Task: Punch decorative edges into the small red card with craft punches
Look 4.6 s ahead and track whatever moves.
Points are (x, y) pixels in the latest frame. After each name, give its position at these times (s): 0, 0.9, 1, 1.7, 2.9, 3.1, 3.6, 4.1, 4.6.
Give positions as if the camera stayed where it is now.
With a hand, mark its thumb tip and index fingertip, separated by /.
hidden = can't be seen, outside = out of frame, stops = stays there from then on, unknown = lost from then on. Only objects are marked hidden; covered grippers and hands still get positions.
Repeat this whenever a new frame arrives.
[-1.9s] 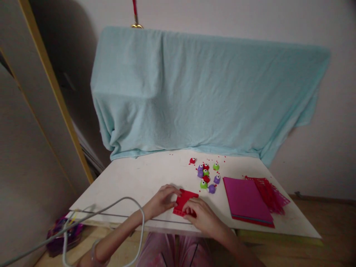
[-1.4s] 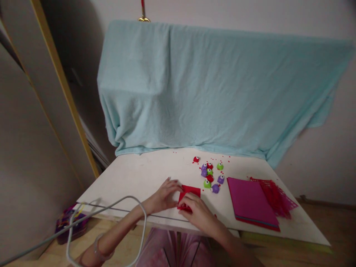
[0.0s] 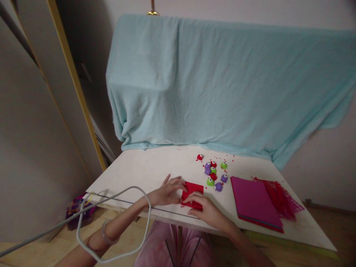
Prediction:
small red card: (192, 195) (193, 195) (193, 195) (192, 194) (193, 195) (193, 195) (194, 195) (195, 195) (204, 202)
perforated red paper strip: (191, 207) (190, 206) (190, 206) (195, 212) (204, 217) (212, 219) (287, 191) hidden hidden
left hand: (180, 203)/(188, 192) (182, 204)/(187, 193) (182, 204)/(187, 193) (185, 202)/(188, 192) (186, 201)/(188, 192) (186, 201)/(188, 192) (186, 211)/(190, 200) (184, 206)/(191, 206) (195, 195)/(193, 184)
right hand: (188, 212)/(185, 205) (189, 210)/(186, 205) (189, 209)/(187, 204) (195, 214)/(193, 213) (210, 220)/(207, 221) (220, 221)/(219, 223) (288, 192)/(290, 191) (255, 189)/(254, 180) (206, 198)/(204, 197)

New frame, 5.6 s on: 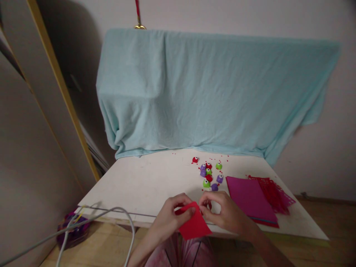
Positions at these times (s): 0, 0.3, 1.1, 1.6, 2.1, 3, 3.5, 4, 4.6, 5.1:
small red card: (193, 222) (194, 222) (194, 224) (194, 233) (194, 233) (192, 235) (192, 236) (191, 242) (192, 239) (192, 230)
left hand: (195, 209)/(194, 213) (196, 211)/(196, 215) (196, 213)/(196, 216) (196, 220)/(198, 221) (194, 217)/(197, 220) (195, 217)/(198, 222) (196, 216)/(198, 222) (197, 219)/(198, 224) (196, 216)/(198, 223) (195, 211)/(197, 221)
right hand: (203, 209)/(202, 212) (203, 210)/(201, 212) (204, 214)/(201, 214) (207, 221)/(204, 222) (207, 221)/(203, 221) (206, 221)/(202, 220) (205, 220)/(202, 221) (206, 222)/(204, 223) (206, 221)/(203, 221) (203, 218)/(203, 221)

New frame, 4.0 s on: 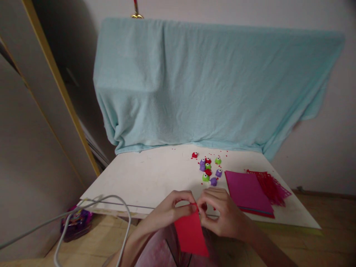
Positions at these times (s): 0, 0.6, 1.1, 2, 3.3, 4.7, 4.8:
small red card: (190, 230) (191, 227) (191, 219) (190, 227) (188, 228) (190, 226) (190, 226)
left hand: (196, 209)/(197, 214) (195, 206)/(197, 213) (194, 201)/(196, 210) (195, 203)/(197, 213) stops

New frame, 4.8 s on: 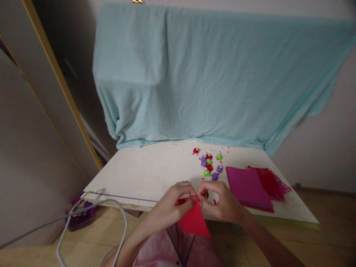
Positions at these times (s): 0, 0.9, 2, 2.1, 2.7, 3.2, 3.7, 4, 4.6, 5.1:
small red card: (192, 218) (195, 217) (195, 203) (194, 200) (202, 200) (206, 204) stops
left hand: (195, 198)/(198, 205) (196, 200)/(199, 209) (195, 187)/(196, 184) (195, 186)/(195, 185) (197, 189)/(196, 187) (195, 188)/(195, 188) (194, 187)/(195, 187) (194, 188)/(194, 184) (194, 188)/(193, 185) (195, 189)/(194, 189)

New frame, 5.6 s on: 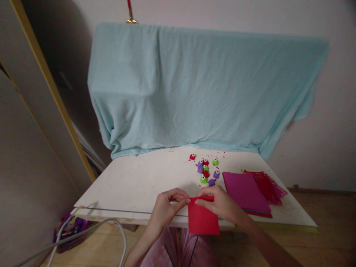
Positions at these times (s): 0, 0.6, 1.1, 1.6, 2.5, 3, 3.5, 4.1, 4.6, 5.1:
small red card: (203, 216) (203, 216) (203, 216) (200, 213) (195, 200) (177, 186) (176, 181) (173, 180) stops
left hand: (191, 199)/(189, 199) (191, 199)/(190, 200) (192, 200)/(190, 201) (188, 205)/(192, 205) (197, 210)/(199, 213) (183, 193)/(185, 207) (179, 191)/(176, 203) (173, 187)/(173, 199) (173, 188)/(176, 198) (174, 186)/(177, 199)
right hand: (198, 201)/(196, 203) (198, 201)/(197, 204) (198, 202)/(196, 204) (196, 197)/(197, 199) (204, 185)/(204, 192) unknown

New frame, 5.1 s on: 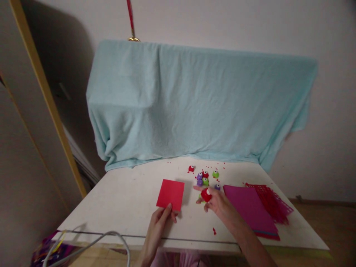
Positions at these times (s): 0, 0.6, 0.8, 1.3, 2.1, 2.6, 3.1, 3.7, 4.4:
small red card: (171, 195) (174, 203) (175, 202) (176, 199) (180, 200) (184, 201) (184, 204) (183, 206) (185, 211)
red one-eyed craft punch: (206, 195) (197, 213) (195, 213) (205, 204) (200, 203) (199, 204) (200, 205) (199, 205) (199, 208)
left hand: (172, 204)/(176, 219) (180, 207)/(184, 222) (179, 206)/(183, 223) (181, 205)/(184, 219) (187, 207)/(192, 222) (189, 208)/(193, 225) (188, 210)/(189, 232) (186, 210)/(187, 231) (186, 213)/(186, 225)
right hand: (208, 187)/(200, 192) (202, 205)/(196, 206) (203, 208)/(194, 208) (209, 199)/(204, 203) (202, 201)/(198, 204) (199, 204)/(197, 204) (197, 207)/(197, 206) (194, 210)/(194, 204) (194, 211)/(194, 206)

